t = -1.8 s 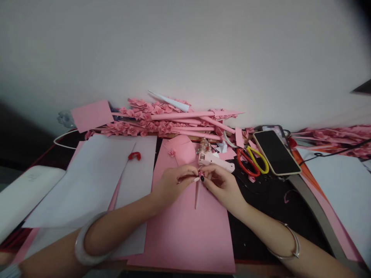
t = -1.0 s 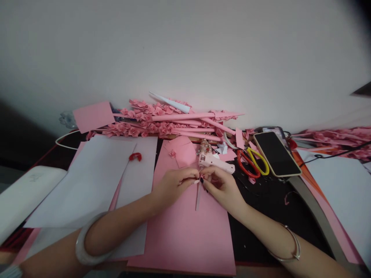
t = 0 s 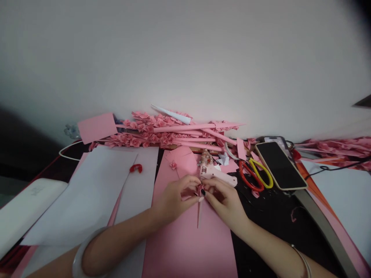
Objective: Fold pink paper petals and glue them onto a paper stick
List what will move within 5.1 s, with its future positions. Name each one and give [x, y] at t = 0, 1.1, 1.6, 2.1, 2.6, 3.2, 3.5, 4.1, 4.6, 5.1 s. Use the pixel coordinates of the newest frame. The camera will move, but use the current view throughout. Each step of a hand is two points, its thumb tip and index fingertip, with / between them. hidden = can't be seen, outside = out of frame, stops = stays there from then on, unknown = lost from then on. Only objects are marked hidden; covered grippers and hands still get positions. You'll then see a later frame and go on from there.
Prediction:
small folded pink paper flower: [201, 190] [176, 159] [161, 154] hidden hidden hidden hidden [165, 157] stops
pink paper square: [185, 162] [185, 162] [185, 162] [185, 162] [183, 156] [181, 155] [192, 167] [200, 188] [202, 191] [202, 195]
left hand: [201, 197]/[202, 187] [177, 161]/[177, 154] [161, 152]/[164, 144] [180, 173]/[187, 167] [169, 165]/[182, 164] [164, 154]/[168, 155] [178, 164]/[180, 164] [193, 182]/[194, 173] [192, 180]/[196, 178] [197, 188]/[199, 186]
right hand: [206, 191]/[200, 184] [215, 187]/[212, 193] [220, 193]/[220, 198] [216, 193]/[216, 198] [215, 194]/[213, 198] [215, 194]/[211, 191] [213, 194]/[210, 190] [210, 184]/[206, 186] [211, 185]/[204, 180] [206, 186]/[204, 185]

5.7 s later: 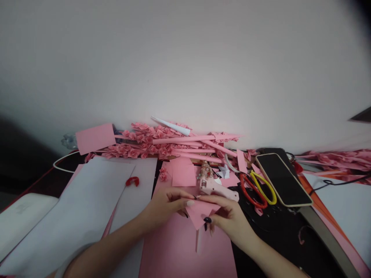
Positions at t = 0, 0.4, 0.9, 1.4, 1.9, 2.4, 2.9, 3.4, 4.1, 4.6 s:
left hand: [193, 201]/[195, 202] [194, 204]/[196, 207] [194, 203]/[196, 203] [194, 204]/[197, 204] [193, 204]/[196, 204] [194, 204]/[195, 204] [194, 203]/[190, 207] [192, 207]/[192, 208] [193, 210]/[192, 212] [194, 211]/[190, 213]
right hand: [203, 218]/[199, 199] [204, 210]/[196, 202] [201, 208]/[194, 200] [201, 212]/[193, 201] [199, 212]/[193, 203] [200, 212]/[197, 208] [200, 212]/[196, 208] [201, 212]/[196, 207] [204, 216]/[196, 212] [202, 215]/[196, 212]

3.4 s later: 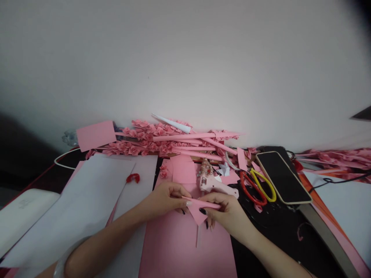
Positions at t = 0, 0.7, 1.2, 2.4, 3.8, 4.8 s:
left hand: [193, 203]/[192, 204] [193, 206]/[192, 208] [194, 207]/[190, 209] [194, 207]/[189, 215] [186, 202]/[177, 207] [189, 207]/[185, 214]
right hand: [201, 208]/[196, 204] [204, 212]/[196, 208] [202, 211]/[196, 208] [204, 216]/[196, 212] [212, 194]/[215, 206] [203, 205]/[206, 213]

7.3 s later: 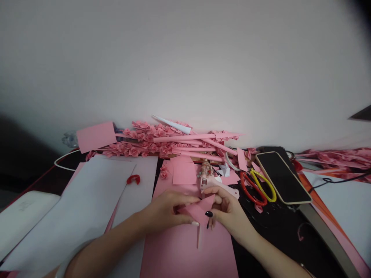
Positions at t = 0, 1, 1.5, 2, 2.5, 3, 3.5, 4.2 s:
right hand: [204, 213]/[205, 194] [201, 225]/[202, 194] [202, 222]/[202, 194] [203, 215]/[203, 190] [203, 206]/[204, 201] [205, 207]/[201, 208] [215, 208]/[202, 194] [217, 219]/[196, 200]

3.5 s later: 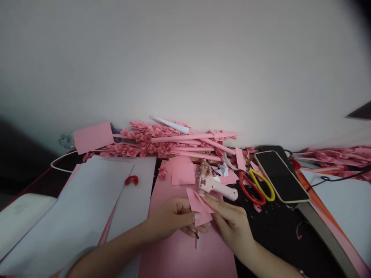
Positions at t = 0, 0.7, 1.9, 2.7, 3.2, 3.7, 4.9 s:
pink paper square: [199, 208] [198, 207] [194, 207] [199, 216] [203, 210] [202, 208] [199, 205]
left hand: [204, 218]/[207, 222] [201, 218]/[208, 216] [202, 221]/[205, 220] [197, 229]/[204, 205] [202, 225]/[200, 233] [205, 223]/[198, 235] [196, 211]/[191, 226]
right hand: [213, 208]/[200, 195] [216, 219]/[194, 200] [211, 228]/[189, 207] [202, 220]/[213, 226] [203, 210]/[213, 220] [201, 210]/[213, 220] [202, 207]/[212, 225]

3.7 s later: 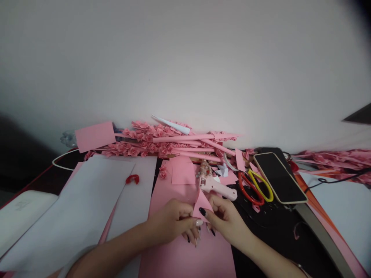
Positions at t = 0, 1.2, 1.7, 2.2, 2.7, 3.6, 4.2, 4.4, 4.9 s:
pink paper square: [202, 208] [199, 204] [196, 198] [202, 229] [200, 246] [192, 200] [195, 203] [196, 206] [198, 208]
left hand: [205, 222]/[198, 234] [197, 210]/[191, 224] [193, 204]/[188, 219] [198, 234]/[187, 250] [197, 250]/[183, 263] [192, 208]/[182, 221] [194, 201]/[194, 201] [194, 202]/[198, 201] [191, 201]/[200, 203]
right hand: [201, 209]/[213, 219] [203, 206]/[212, 224] [203, 211]/[215, 227] [202, 219]/[207, 224] [202, 220]/[210, 222] [206, 214]/[197, 198] [204, 203]/[201, 203] [205, 203]/[203, 204] [211, 200]/[205, 200]

